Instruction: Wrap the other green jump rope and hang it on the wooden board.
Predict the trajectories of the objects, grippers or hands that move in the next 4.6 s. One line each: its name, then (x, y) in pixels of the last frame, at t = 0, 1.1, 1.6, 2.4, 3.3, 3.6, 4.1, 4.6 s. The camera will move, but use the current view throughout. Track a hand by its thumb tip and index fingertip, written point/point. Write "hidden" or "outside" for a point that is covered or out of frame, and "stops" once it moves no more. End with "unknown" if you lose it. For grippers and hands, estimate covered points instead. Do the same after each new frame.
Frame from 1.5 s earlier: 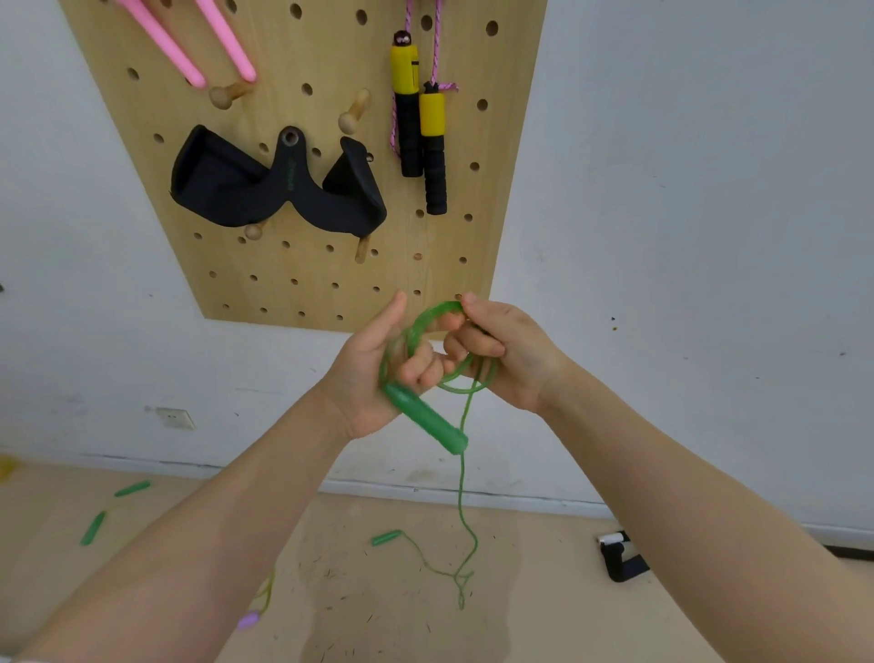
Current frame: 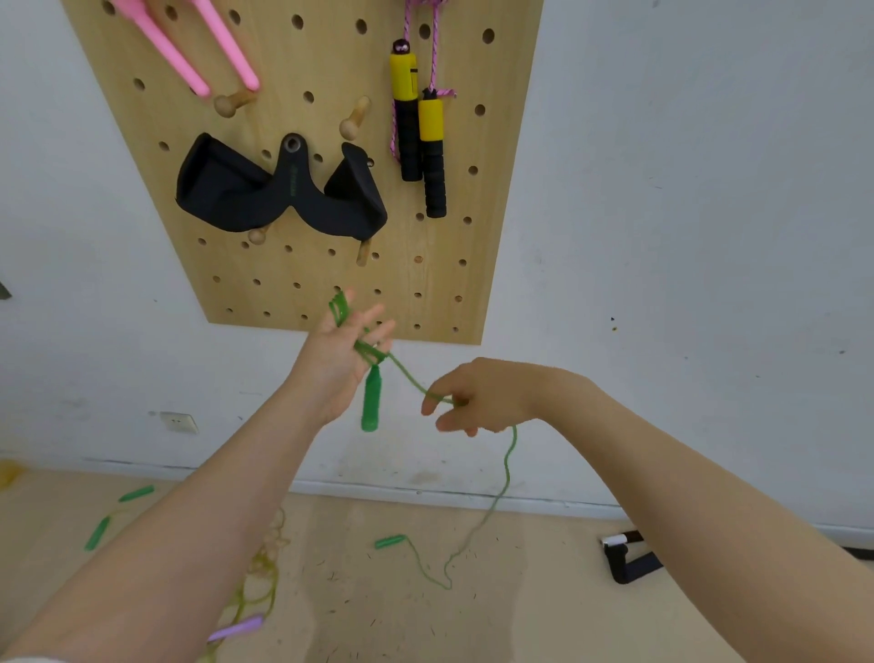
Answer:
green jump rope with green handles: (371, 355) (362, 379) (412, 376) (366, 341) (276, 349) (295, 354) (260, 354) (280, 298)
left hand: (364, 314)/(356, 291) (374, 309)/(405, 331) (406, 308)/(471, 333) (379, 273)/(414, 315) (264, 278)/(313, 302) (216, 270)/(352, 303) (260, 295)/(310, 327) (250, 231)/(303, 233)
right hand: (433, 420)/(425, 418) (402, 375)/(418, 393) (423, 306)/(431, 325) (379, 367)/(393, 377) (291, 325)/(297, 337) (329, 273)/(331, 288) (264, 328)/(260, 337) (325, 334)/(330, 367)

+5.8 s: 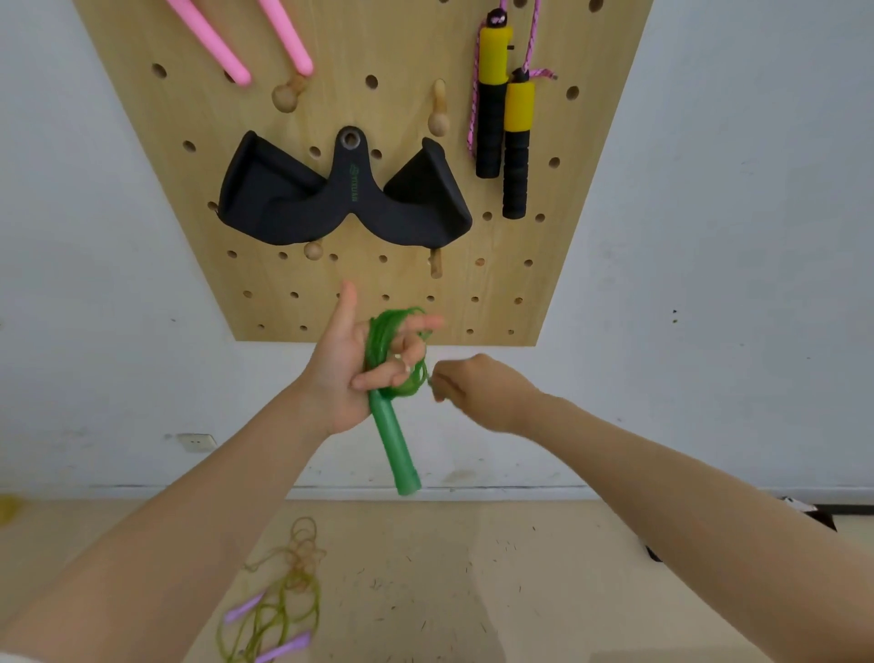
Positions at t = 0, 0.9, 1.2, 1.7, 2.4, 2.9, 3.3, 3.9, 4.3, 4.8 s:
green jump rope with green handles: (393, 362) (393, 375) (399, 389) (426, 387) (449, 371) (433, 394) (407, 377) (419, 378) (418, 358) (424, 220)
left hand: (354, 281)/(446, 329) (374, 307)/(446, 344) (394, 349)/(429, 350) (432, 351)/(419, 381) (411, 313)/(429, 347) (409, 349)/(410, 373) (391, 319)/(399, 335) (411, 307)/(413, 351) (415, 295)/(428, 327) (416, 177)/(421, 193)
right hand: (436, 378)/(442, 399) (396, 400)/(394, 434) (416, 384)/(396, 400) (422, 385)/(412, 391) (450, 343)/(450, 378) (454, 324)/(451, 308) (421, 376)/(401, 353) (397, 365)/(387, 340) (410, 334)/(409, 291) (435, 187)/(419, 175)

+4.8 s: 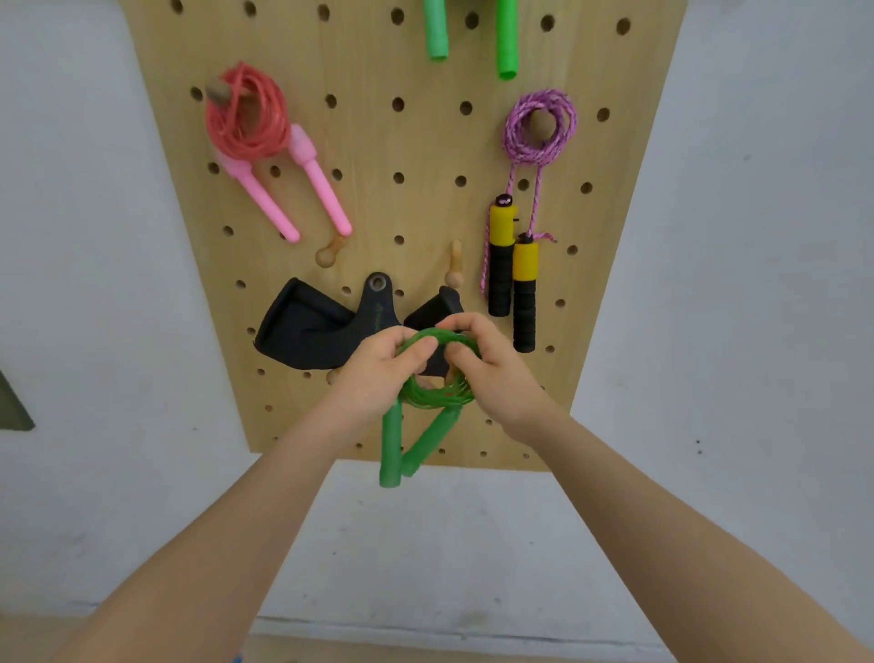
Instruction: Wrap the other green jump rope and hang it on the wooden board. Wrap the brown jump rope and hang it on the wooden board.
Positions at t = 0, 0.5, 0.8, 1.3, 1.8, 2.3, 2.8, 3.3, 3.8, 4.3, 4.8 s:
green jump rope with green handles: (436, 376) (381, 307) (332, 281) (346, 269) (352, 274) (344, 284) stops
brown jump rope with blue handles: outside outside outside outside outside outside outside outside outside outside (133, 608)
left hand: (431, 333)/(435, 347) (359, 290)/(368, 287) (304, 267)/(310, 257) (320, 248)/(322, 233) (321, 272)/(310, 231) (283, 338)/(278, 306) (128, 582)/(143, 571) outside outside outside (93, 614)/(110, 601)
right hand: (448, 342)/(434, 331) (383, 276)/(379, 262) (331, 254)/(330, 237) (347, 242)/(348, 232) (339, 269)/(366, 241) (324, 291)/(318, 289) (182, 518)/(170, 525) (214, 658)/(209, 658) outside (172, 660)/(175, 660) (112, 582)/(98, 586)

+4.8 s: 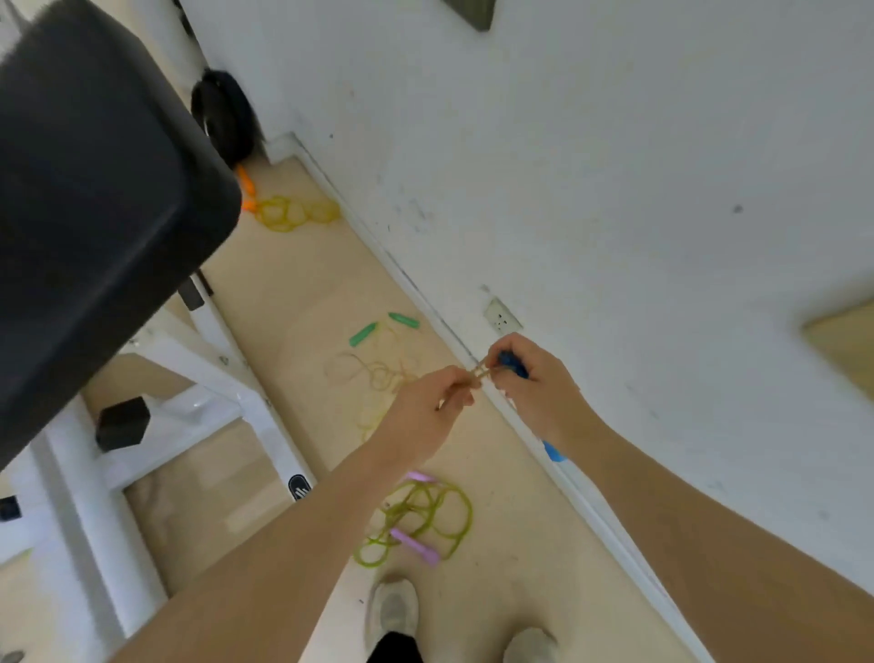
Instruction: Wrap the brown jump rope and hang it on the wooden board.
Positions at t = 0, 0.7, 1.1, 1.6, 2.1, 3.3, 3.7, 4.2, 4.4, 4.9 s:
brown jump rope with blue handles: (471, 376) outside hidden hidden hidden hidden hidden hidden hidden hidden
left hand: (461, 389)/(480, 385) outside unknown

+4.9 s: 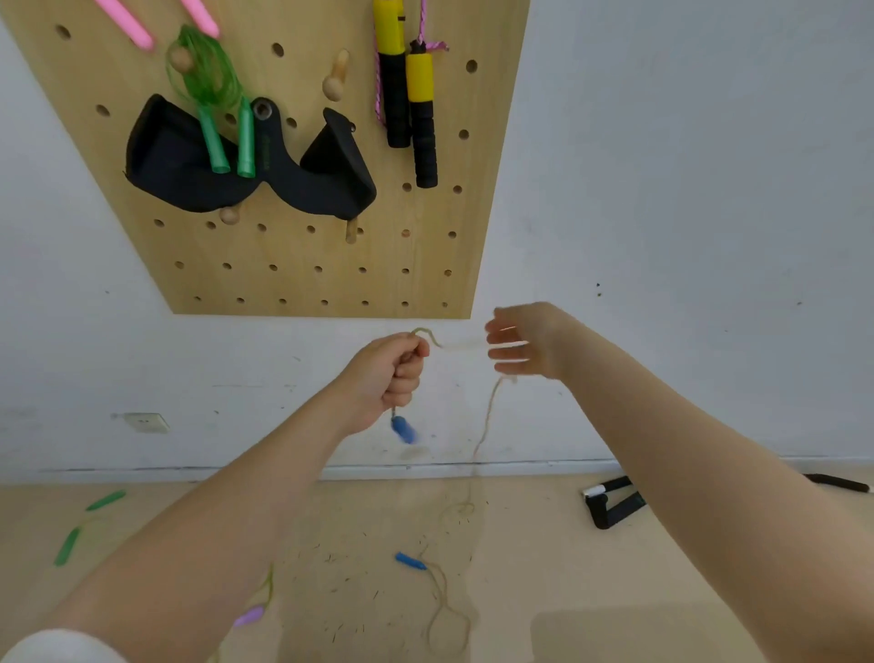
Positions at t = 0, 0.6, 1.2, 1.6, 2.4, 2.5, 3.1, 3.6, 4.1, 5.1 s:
brown jump rope with blue handles: (471, 431) (465, 434) (465, 432) (429, 417) (434, 430) (431, 434) (417, 410) (430, 409) (442, 399) (413, 363)
left hand: (417, 344)/(424, 357) (436, 324)/(467, 327) (407, 331)/(415, 296) (426, 366)/(460, 367) (415, 363)/(440, 399) (430, 340)/(437, 387) (399, 316)/(427, 328) (436, 342)/(456, 363) (415, 351)/(441, 372) (390, 285)/(426, 275)
right hand: (492, 319)/(486, 330) (457, 298)/(455, 315) (433, 415)/(443, 422) (425, 341)/(419, 353) (407, 366)/(419, 370) (416, 362)/(420, 366) (414, 416)/(403, 408) (426, 320)/(419, 322) (457, 353)/(442, 355) (440, 366)/(435, 390)

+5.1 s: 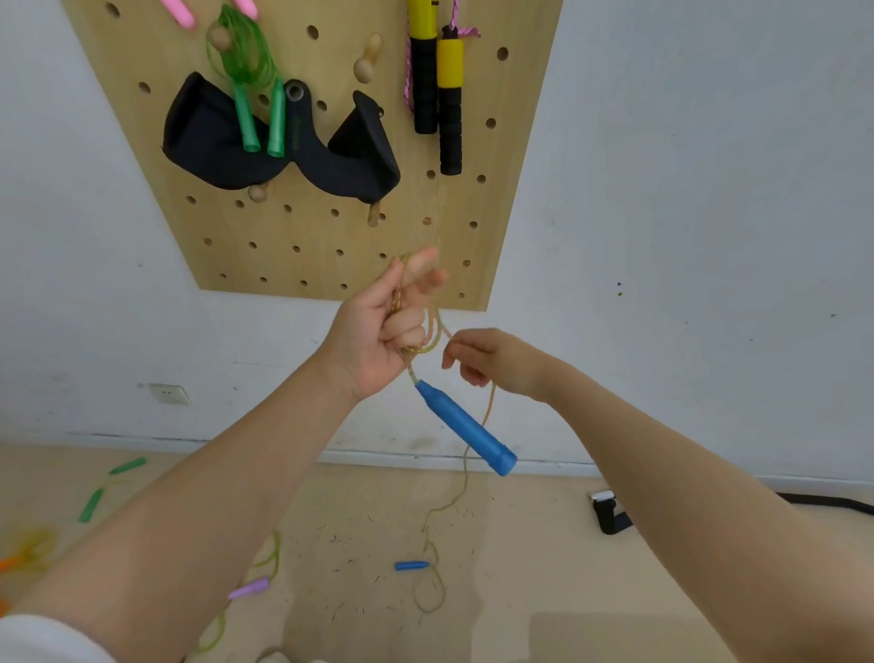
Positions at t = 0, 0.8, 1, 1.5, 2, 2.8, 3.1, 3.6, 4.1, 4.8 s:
brown jump rope with blue handles: (426, 342) (437, 366) (431, 350) (398, 388) (424, 373) (447, 369) (427, 370) (388, 371) (443, 365) (418, 370)
left hand: (407, 262)/(444, 255) (432, 291)/(480, 335) (433, 289)/(477, 300) (393, 337)/(401, 324) (413, 306)/(455, 320) (432, 318)/(478, 367) (424, 303)/(454, 322) (395, 323)/(395, 331) (437, 293)/(445, 337) (399, 306)/(416, 366)
right hand: (452, 348)/(446, 371) (455, 305)/(457, 313) (440, 336)/(446, 374) (435, 371)/(431, 379) (437, 349)/(442, 387) (461, 307)/(468, 321) (455, 355)/(454, 383) (418, 403)/(415, 411) (440, 351)/(440, 368) (446, 289)/(443, 303)

